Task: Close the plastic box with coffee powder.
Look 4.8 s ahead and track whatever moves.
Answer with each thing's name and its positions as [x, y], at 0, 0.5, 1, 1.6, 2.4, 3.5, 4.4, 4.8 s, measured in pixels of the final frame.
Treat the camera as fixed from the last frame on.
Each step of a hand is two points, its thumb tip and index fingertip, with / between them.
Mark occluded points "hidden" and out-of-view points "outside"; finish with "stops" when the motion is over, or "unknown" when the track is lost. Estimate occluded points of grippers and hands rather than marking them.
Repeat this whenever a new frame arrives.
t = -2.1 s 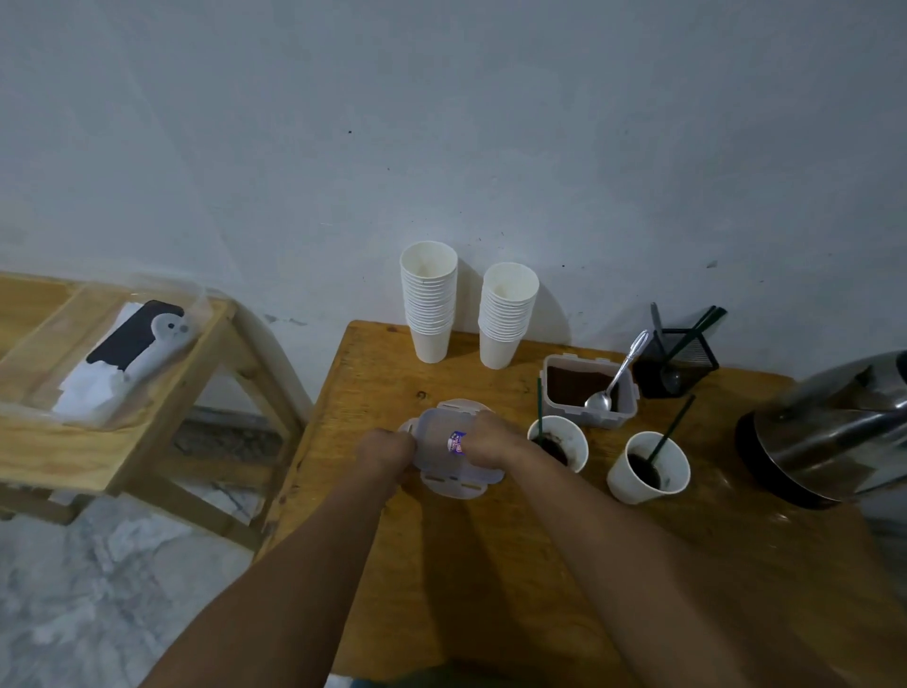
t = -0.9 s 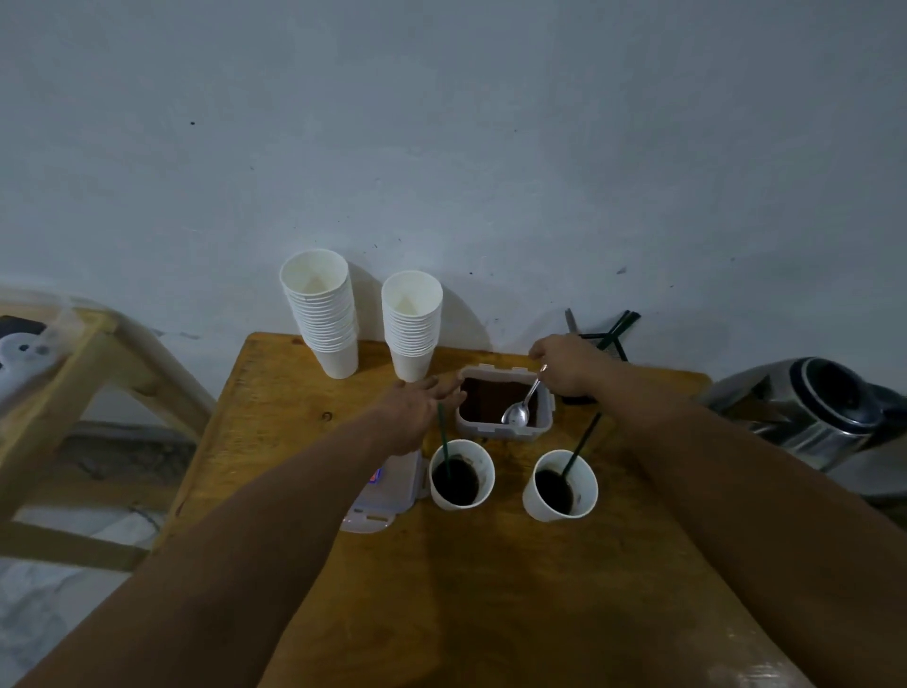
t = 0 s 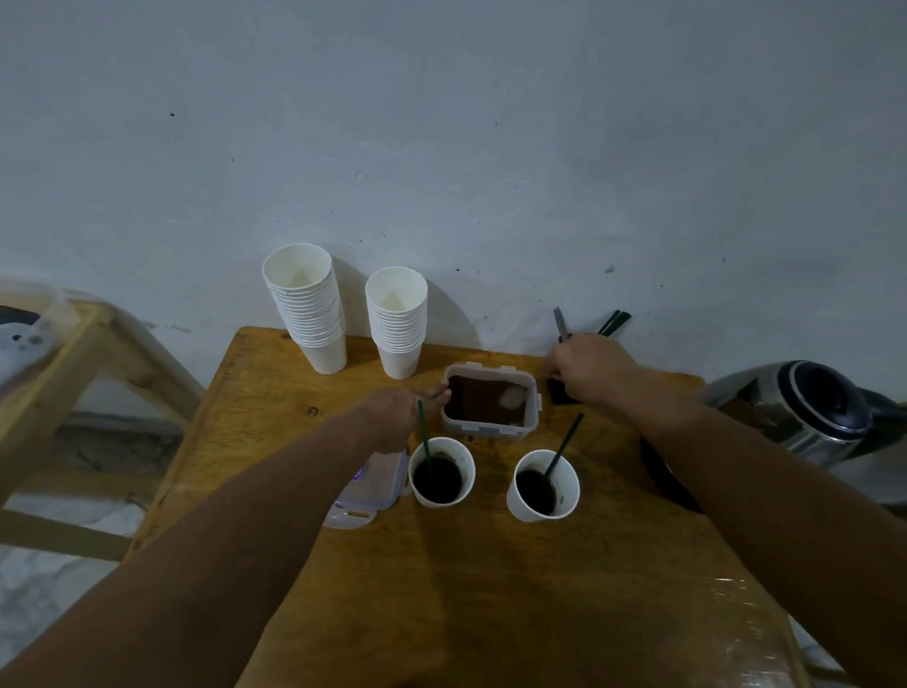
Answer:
metal spoon: [537, 382] [540, 381] [556, 389] [566, 383] [553, 374] [593, 353] stops
left hand: [397, 430]/[453, 382] [402, 437]/[452, 383] [405, 436]/[454, 382] [412, 435]/[444, 389] [413, 439]/[449, 386] [411, 437]/[454, 383] [367, 431]/[416, 385] [325, 452]/[313, 430]
right hand: [556, 370]/[544, 368] [562, 378]/[545, 369] [579, 384]/[564, 377] [600, 376]/[581, 375] [584, 371]/[571, 376] [620, 336]/[611, 328] [549, 331]/[538, 319] [439, 365]/[434, 363]

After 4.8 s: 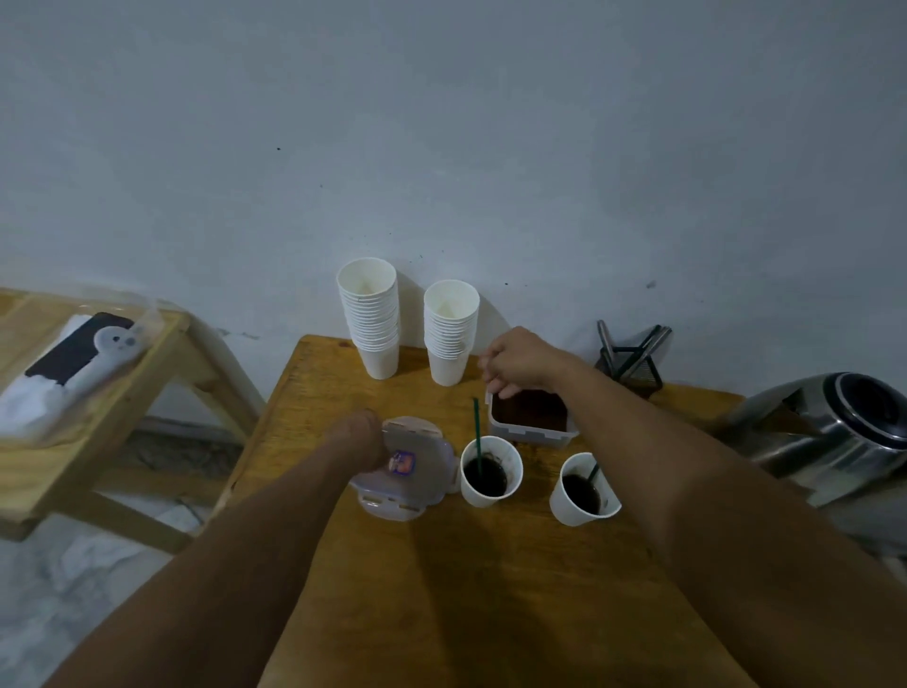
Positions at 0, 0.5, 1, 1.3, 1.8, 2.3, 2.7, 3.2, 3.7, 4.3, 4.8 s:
clear plastic lid with sticker: [404, 467] [399, 464] [401, 463] [404, 455] [401, 452] [384, 414] [404, 380] [496, 348] [553, 372] [538, 394] [537, 399]
left hand: [379, 448]/[367, 428] [365, 451]/[355, 461] [357, 449]/[351, 459] [365, 445]/[359, 451] [358, 446]/[351, 451] [345, 432]/[332, 426] [368, 407]/[366, 410] [439, 360]/[427, 355] [489, 374]/[485, 362] [485, 398]/[479, 389] [489, 405]/[479, 395]
right hand: [487, 369]/[481, 368] [422, 374]/[446, 417] [421, 382]/[443, 426] [415, 370]/[429, 408] [428, 378]/[445, 422] [427, 359]/[431, 383] [454, 360]/[444, 345] [551, 334]/[540, 322] [610, 381]/[607, 358] [592, 406]/[598, 388] [585, 416]/[587, 395]

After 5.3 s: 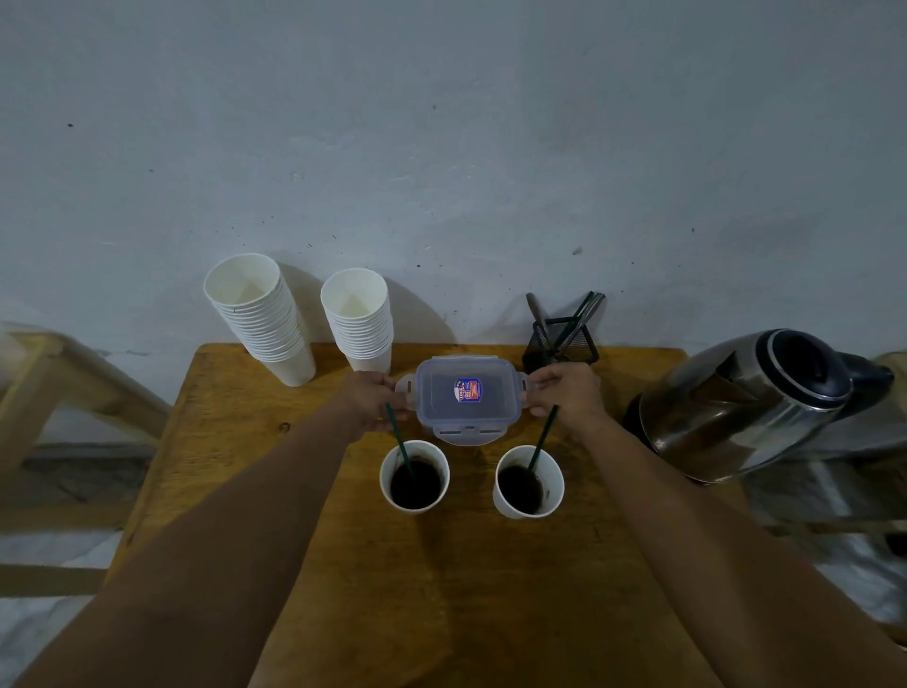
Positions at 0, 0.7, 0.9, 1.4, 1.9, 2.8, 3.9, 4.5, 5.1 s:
left hand: [419, 404]/[405, 394] [417, 403]/[408, 389] [417, 399]/[413, 391] [431, 396]/[414, 384] [428, 388]/[412, 378] [427, 390]/[416, 391] [441, 442]/[442, 360] [436, 433]/[441, 351] [442, 420]/[432, 360]
right hand: [524, 400]/[528, 386] [521, 398]/[522, 391] [516, 400]/[517, 394] [511, 398]/[521, 383] [516, 394]/[524, 381] [512, 395]/[513, 395] [490, 431]/[481, 370] [491, 427]/[482, 358] [489, 421]/[485, 340]

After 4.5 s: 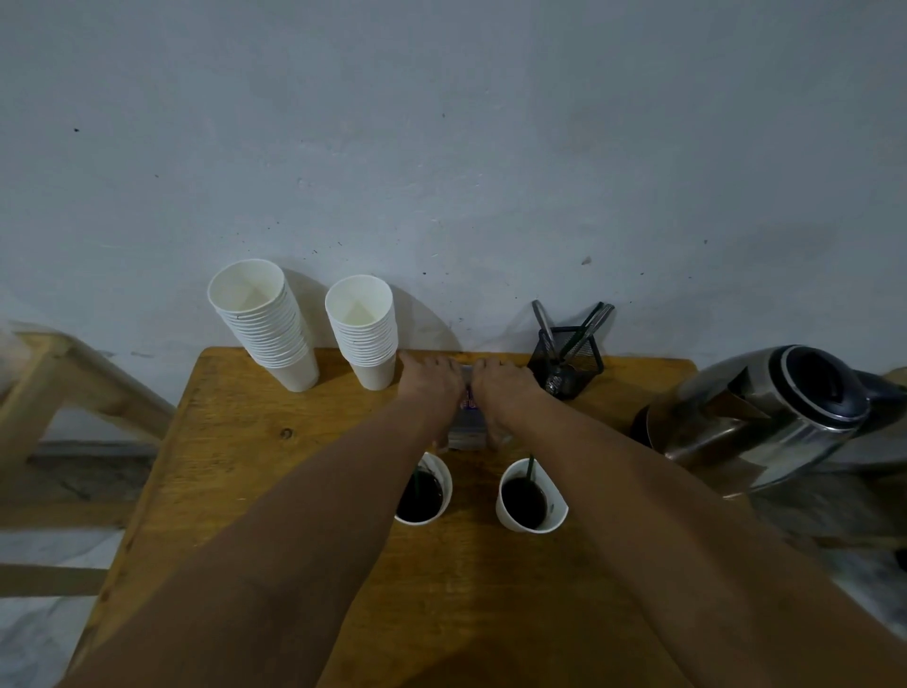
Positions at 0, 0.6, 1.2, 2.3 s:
clear plastic lid with sticker: [468, 400] [467, 393] [462, 364] [466, 373]
plastic box of coffee powder: [468, 411] [467, 403] [462, 376] [466, 386]
left hand: [439, 443]/[445, 359] [446, 431]/[436, 368] [446, 408]/[431, 373] [401, 385]/[390, 405]
right hand: [495, 438]/[487, 367] [493, 432]/[490, 349] [486, 384]/[481, 358] [557, 394]/[558, 398]

